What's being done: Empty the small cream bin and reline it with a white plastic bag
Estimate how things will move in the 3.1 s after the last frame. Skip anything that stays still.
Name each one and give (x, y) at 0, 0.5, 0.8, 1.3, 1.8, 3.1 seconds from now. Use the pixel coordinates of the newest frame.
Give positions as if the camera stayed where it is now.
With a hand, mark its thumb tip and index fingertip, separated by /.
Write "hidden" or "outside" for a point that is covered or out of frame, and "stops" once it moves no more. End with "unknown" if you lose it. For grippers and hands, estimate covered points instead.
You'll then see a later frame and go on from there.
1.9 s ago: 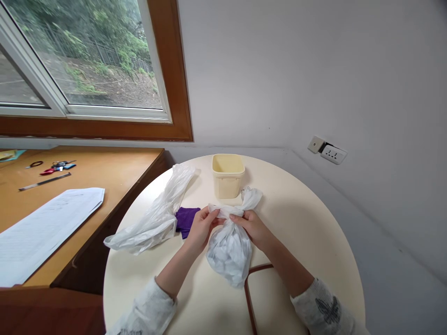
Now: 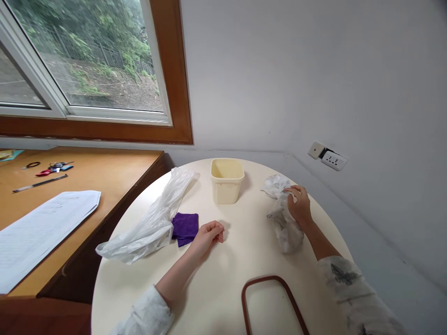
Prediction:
knotted white trash bag: (282, 206) (283, 196) (297, 214) stops
loose white plastic bag: (152, 225) (152, 225) (152, 225) (152, 225) (154, 221) (208, 237)
left hand: (225, 227)/(223, 232) (227, 228)/(223, 232) (225, 231)/(221, 233) (192, 221)/(188, 222) (140, 232)/(142, 228) (204, 213)/(200, 217)
right hand: (289, 196)/(282, 190) (286, 208)/(278, 206) (285, 206)/(275, 202) (257, 226)/(248, 219) (257, 227)/(249, 220) (223, 239)/(223, 213)

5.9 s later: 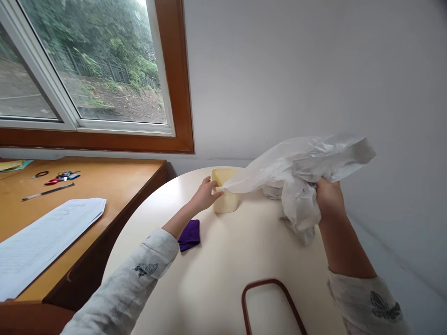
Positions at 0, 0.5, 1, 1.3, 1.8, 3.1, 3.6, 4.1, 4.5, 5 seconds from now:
loose white plastic bag: (297, 172) (264, 180) (257, 192) (239, 193) (232, 194) (231, 212) (233, 207) (233, 215) (234, 217) (236, 217)
small cream bin: (226, 191) (231, 216) stops
left hand: (223, 193)/(220, 191) (223, 216)/(219, 200) (244, 216)/(247, 217) (231, 207)/(234, 190) (224, 195)/(224, 183) (196, 192)/(199, 198) (212, 178)/(217, 188) (210, 199)/(210, 201) (204, 219)/(203, 209) (219, 217)/(225, 210)
right hand: (308, 173)/(308, 160) (269, 172)/(266, 167) (258, 186)/(251, 177) (250, 190)/(246, 192) (239, 198)/(235, 192) unknown

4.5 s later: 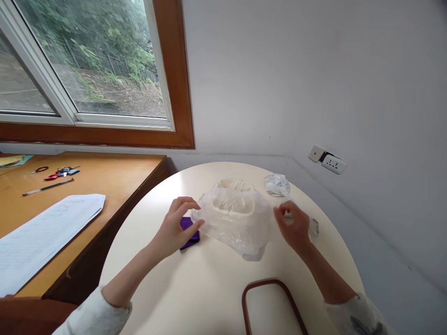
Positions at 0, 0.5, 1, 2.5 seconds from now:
loose white plastic bag: (233, 217) (236, 217) (239, 232) (228, 229)
small cream bin: (233, 207) (233, 207) (236, 210) (229, 218)
left hand: (201, 220)/(200, 208) (217, 217)/(224, 209) (215, 221)/(226, 213) (220, 195)/(227, 190)
right hand: (274, 208)/(280, 214) (255, 232)/(250, 224) (257, 261)/(257, 267) (255, 237)/(245, 238)

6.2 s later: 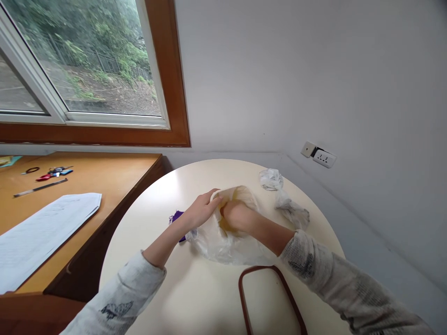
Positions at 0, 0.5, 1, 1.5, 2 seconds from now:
loose white plastic bag: (225, 233) (226, 233) (227, 232) (237, 226) (240, 235)
small cream bin: (230, 212) (232, 211) (231, 207) (232, 203) (234, 205)

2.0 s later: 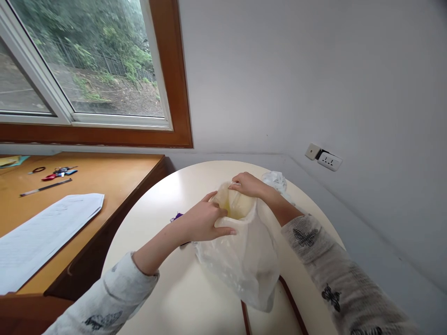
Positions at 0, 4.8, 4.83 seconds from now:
loose white plastic bag: (240, 240) (233, 226) (232, 226)
small cream bin: (235, 208) (231, 201) (229, 200)
left hand: (236, 232)/(224, 230) (216, 212)/(216, 209) (217, 211)/(216, 207)

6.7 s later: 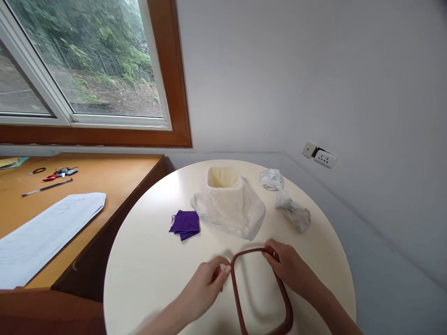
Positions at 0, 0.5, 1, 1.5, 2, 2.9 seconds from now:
brown bin rim ring: (261, 293) (247, 268) (244, 268) (241, 267) (241, 267) (237, 267)
left hand: (230, 264)/(232, 272) (222, 252)/(223, 268) (224, 252)/(220, 267) (223, 250)/(218, 265) (223, 250)/(217, 265) (220, 249)/(212, 264)
right hand: (267, 252)/(270, 260) (261, 235)/(262, 242) (259, 237)/(261, 244) (258, 237)/(260, 245) stops

